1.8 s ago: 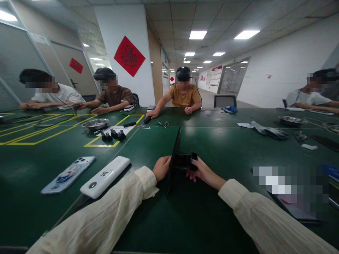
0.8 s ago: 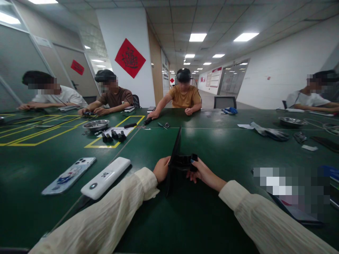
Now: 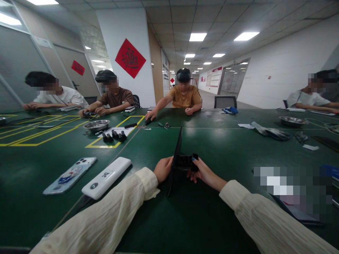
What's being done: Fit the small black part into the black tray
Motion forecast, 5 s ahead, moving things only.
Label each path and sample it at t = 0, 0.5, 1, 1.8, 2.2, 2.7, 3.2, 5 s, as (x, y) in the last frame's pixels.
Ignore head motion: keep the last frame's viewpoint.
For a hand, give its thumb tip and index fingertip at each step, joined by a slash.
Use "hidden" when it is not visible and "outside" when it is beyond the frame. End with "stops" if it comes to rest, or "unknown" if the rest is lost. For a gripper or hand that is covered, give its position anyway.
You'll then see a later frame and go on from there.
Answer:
right hand: (192, 158)/(189, 160) (193, 157)/(189, 161) (193, 157)/(189, 161) (192, 156)/(189, 161) (192, 157)/(188, 161) (192, 157)/(189, 161) (192, 156)/(189, 161) (188, 171)/(194, 151)

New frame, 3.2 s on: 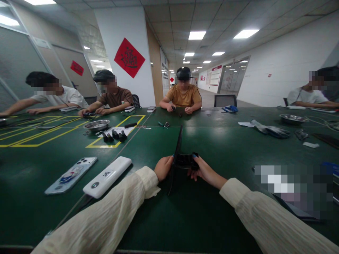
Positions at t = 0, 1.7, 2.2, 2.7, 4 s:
black plastic tray: (175, 161) (172, 159) (172, 160) (171, 156) (166, 157)
small black part: (186, 162) (192, 160) (193, 154) (190, 150) (171, 140)
right hand: (192, 155)/(189, 160) (188, 169)/(194, 149) (185, 155)/(186, 148) (184, 150)/(180, 148) (168, 153)/(178, 140)

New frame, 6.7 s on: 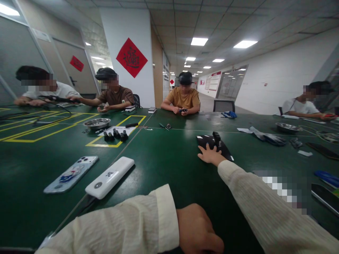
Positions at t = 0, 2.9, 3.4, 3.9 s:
small black part: hidden hidden (217, 136) (153, 170)

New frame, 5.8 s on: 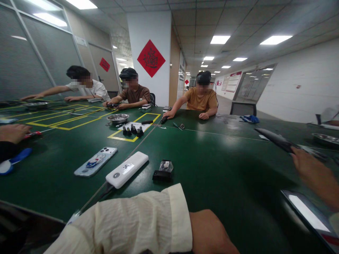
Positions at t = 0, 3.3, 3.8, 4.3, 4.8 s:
black plastic tray: (281, 141) (208, 167) (214, 166) stops
small black part: (164, 171) (164, 171) (164, 171) (161, 166) (207, 149)
right hand: (291, 156)/(291, 149) (195, 191)/(185, 184) (185, 182)/(175, 172) (168, 170)/(161, 161) (209, 142)/(204, 141)

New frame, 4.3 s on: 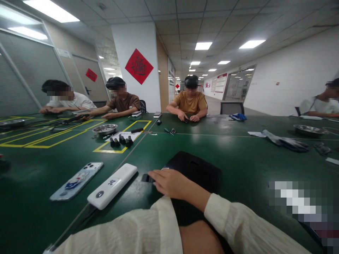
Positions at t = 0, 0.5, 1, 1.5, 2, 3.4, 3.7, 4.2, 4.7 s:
black plastic tray: (195, 171) (195, 171) (195, 171) (195, 171) (195, 171) (208, 170) stops
small black part: (149, 178) (196, 153) (190, 154) (192, 155) (193, 156) hidden hidden hidden hidden
left hand: outside outside outside outside outside (184, 186)/(177, 190) (179, 159)/(181, 167) (178, 160)/(177, 171) (182, 162)/(181, 172)
right hand: (155, 182)/(149, 173) (197, 146)/(192, 146) (192, 152)/(184, 148) (195, 152)/(185, 150) (191, 152)/(188, 151) (209, 160)/(205, 162) (208, 160)/(204, 162) (208, 160)/(204, 163) (207, 161)/(204, 165)

